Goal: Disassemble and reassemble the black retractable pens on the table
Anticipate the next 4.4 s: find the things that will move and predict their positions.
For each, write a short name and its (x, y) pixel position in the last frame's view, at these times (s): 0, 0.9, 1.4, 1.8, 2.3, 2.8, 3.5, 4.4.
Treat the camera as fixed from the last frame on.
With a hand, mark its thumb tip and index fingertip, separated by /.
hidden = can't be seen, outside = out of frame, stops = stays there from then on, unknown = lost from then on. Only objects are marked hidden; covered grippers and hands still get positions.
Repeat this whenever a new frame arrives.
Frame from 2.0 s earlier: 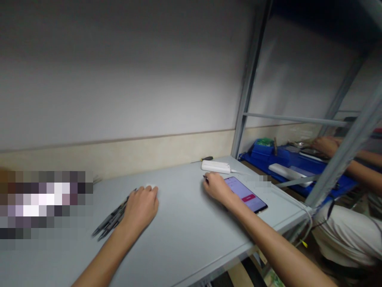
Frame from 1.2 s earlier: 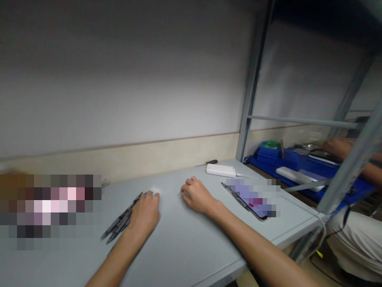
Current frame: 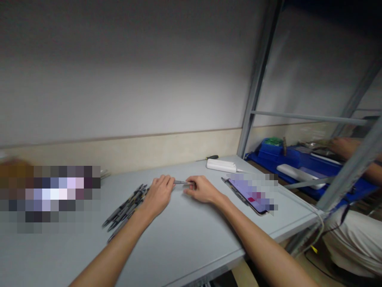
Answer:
black retractable pen: (181, 183) (184, 187) (180, 183) (181, 181) (181, 181) (181, 178) (178, 176) (181, 179)
left hand: (172, 184)/(173, 184) (179, 187)/(180, 191) (172, 181)/(171, 187) (167, 180)/(166, 186) (163, 176)/(164, 185) (165, 177)/(162, 190) (159, 174)/(157, 188) (168, 182)/(166, 181)
right hand: (186, 186)/(186, 184) (186, 181)/(191, 186) (184, 184)/(188, 182) (188, 180)/(189, 179) (190, 175)/(190, 176) (191, 177)/(191, 173) (194, 175)/(193, 170) (189, 175)/(190, 183)

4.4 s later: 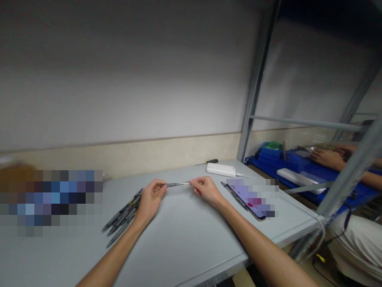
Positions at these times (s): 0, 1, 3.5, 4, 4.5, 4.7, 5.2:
black retractable pen: (181, 184) (181, 183) (213, 182) stops
right hand: (189, 180)/(190, 188) (188, 181)/(189, 182) (212, 161)/(211, 166) (211, 162)/(210, 167) (212, 159)/(211, 167) (211, 161)/(215, 169) (211, 159)/(215, 167)

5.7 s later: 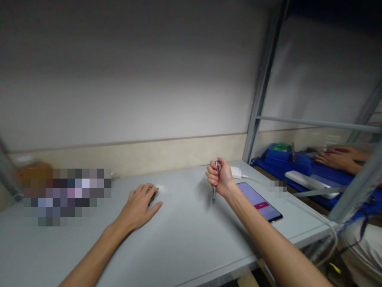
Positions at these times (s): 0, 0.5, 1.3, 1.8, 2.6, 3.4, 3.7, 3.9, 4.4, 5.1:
black retractable pen: (215, 183) (215, 191) (213, 187) (215, 186) (218, 188) (228, 188) (226, 188) (222, 189) (228, 189) hidden
left hand: (160, 201)/(158, 195) (157, 203)/(157, 197) (151, 202)/(152, 202) (151, 202)/(153, 202) (154, 203)/(158, 204) (153, 199)/(156, 197) (153, 199)/(157, 198) (154, 199)/(157, 198) (155, 200)/(158, 199) (181, 217)/(186, 205)
right hand: (215, 160)/(218, 168) (208, 170)/(204, 173) (218, 187)/(217, 186) (222, 188)/(218, 187) (223, 189)/(221, 188) (229, 192)/(229, 187) (228, 189)/(229, 190) (227, 191)/(226, 191) (235, 189)/(232, 188) (183, 207)/(185, 209)

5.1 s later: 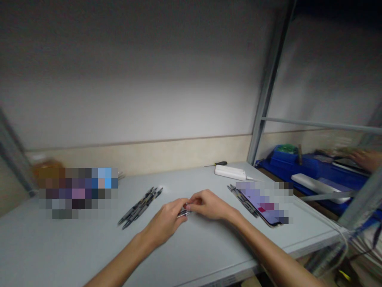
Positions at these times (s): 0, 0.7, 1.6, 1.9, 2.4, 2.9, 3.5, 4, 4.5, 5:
black retractable pen: (183, 213) (192, 194) (191, 197) (192, 196) (193, 191) (193, 193) (192, 195) (191, 196) (189, 188) (191, 187)
left hand: (186, 217)/(191, 206) (185, 197)/(189, 194) (190, 199)/(187, 200) (187, 198)/(187, 199) (187, 189)/(187, 194) (193, 198)/(192, 200) (189, 193)/(189, 196) (184, 196)/(187, 200) (177, 184)/(177, 197) (181, 188)/(180, 186)
right hand: (188, 207)/(189, 209) (190, 204)/(196, 207) (194, 191)/(196, 195) (192, 200)/(197, 200) (194, 189)/(197, 193) (196, 187)/(199, 192) (196, 190)/(199, 194) (197, 191)/(200, 196) (193, 190)/(195, 190) (197, 189)/(197, 188)

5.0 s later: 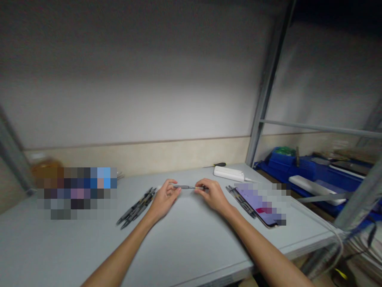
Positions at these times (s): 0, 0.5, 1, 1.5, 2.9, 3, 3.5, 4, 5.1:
black retractable pen: (190, 187) (188, 187) (189, 186) (186, 182) (185, 181) (185, 181) (187, 183) (189, 187) (188, 187)
left hand: (180, 188)/(179, 186) (177, 185)/(175, 190) (175, 183)/(173, 195) (169, 179)/(164, 192) (168, 180)/(162, 192) (168, 179)/(163, 191) (172, 181)/(168, 194) (179, 187)/(177, 192) (178, 186)/(176, 186)
right hand: (196, 190)/(196, 189) (197, 184)/(196, 193) (198, 185)/(198, 189) (202, 184)/(200, 179) (206, 176)/(205, 176) (206, 177)/(205, 176) (202, 181)/(200, 180) (199, 181)/(202, 192) (197, 191)/(196, 192)

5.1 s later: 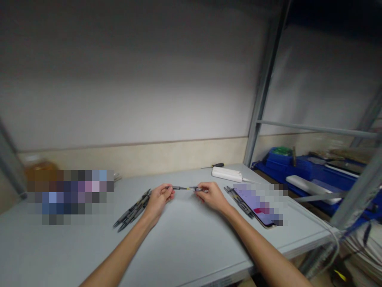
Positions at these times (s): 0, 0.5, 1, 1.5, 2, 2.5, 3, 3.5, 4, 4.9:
black retractable pen: (186, 188) (186, 188) (185, 189) (187, 191) (187, 192) (189, 192) (190, 192) (204, 185) (213, 185) (211, 183)
left hand: (176, 187)/(174, 187) (176, 188)/(175, 188) (174, 189)/(173, 188) (179, 193)/(180, 195) (178, 193)/(180, 195) (179, 194)/(183, 193) (180, 195)/(184, 193) (188, 202)/(188, 203) (181, 200)/(183, 203) (180, 201)/(182, 206)
right hand: (195, 192)/(194, 193) (194, 186)/(200, 201) (195, 188)/(195, 193) (194, 188)/(194, 191) (193, 189)/(194, 195) (195, 188)/(199, 195) (196, 187)/(196, 194) (214, 169)/(211, 171) (215, 161)/(219, 172) (212, 159)/(216, 170)

